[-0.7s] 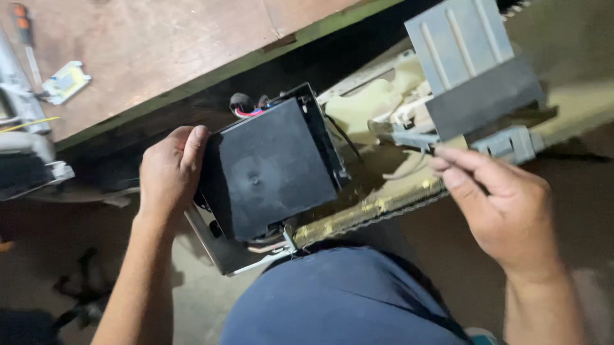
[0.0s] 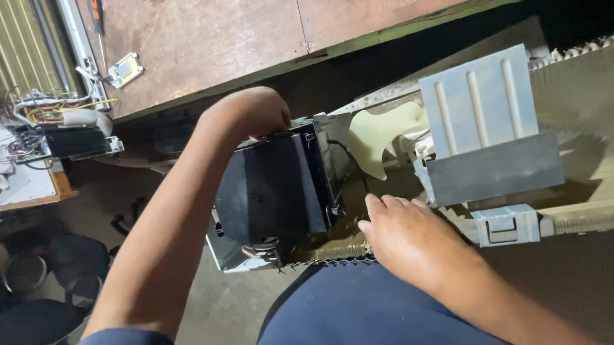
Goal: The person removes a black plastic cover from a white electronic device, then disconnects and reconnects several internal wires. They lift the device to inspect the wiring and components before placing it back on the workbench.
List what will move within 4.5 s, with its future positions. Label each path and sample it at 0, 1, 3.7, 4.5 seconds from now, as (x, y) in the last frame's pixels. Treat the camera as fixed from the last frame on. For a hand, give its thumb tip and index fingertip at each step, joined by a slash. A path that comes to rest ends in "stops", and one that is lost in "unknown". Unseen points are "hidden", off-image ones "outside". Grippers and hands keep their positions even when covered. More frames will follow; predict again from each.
black plastic control box with circuit board: (273, 187) (259, 179) (310, 139) (239, 107)
black sleeved cable: (363, 177) (337, 165) (381, 99) (325, 149)
left hand: (275, 132)/(287, 144) (286, 103)/(289, 127) (317, 79)/(315, 89) (230, 130)/(230, 53)
right hand: (364, 230)/(375, 224) (368, 220)/(378, 219) (364, 108)/(370, 127) (317, 150)/(346, 124)

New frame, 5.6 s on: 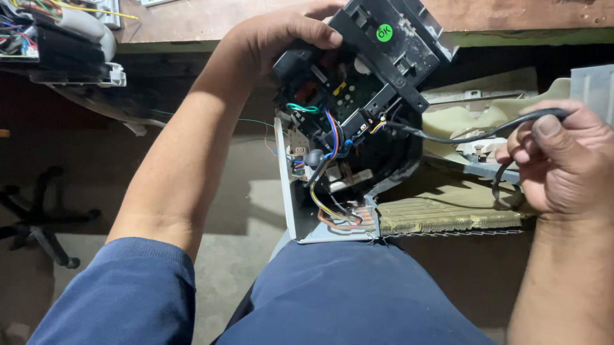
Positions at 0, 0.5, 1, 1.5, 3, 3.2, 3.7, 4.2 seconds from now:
black plastic control box with circuit board: (363, 67) (369, 79) (366, 88) (372, 90) (373, 90) (375, 90) (365, 79) (376, 97)
black sleeved cable: (513, 123) (528, 92) (474, 115) (499, 110) (477, 122) (472, 117) (447, 102) hidden
left hand: (333, 49)/(363, 23) (337, 54)/(360, 57) (345, 50)/(357, 67) (358, 48)/(367, 58) (353, 44)/(359, 66) (356, 28)/(367, 61) (335, 29)/(346, 50) (350, 36)/(379, 41)
right hand: (538, 127)/(532, 119) (567, 86)/(574, 90) (488, 114)/(483, 108) (510, 107)/(514, 116) (470, 140)/(491, 111) (463, 144)/(496, 108) (433, 145)/(456, 111) (432, 142)/(437, 122)

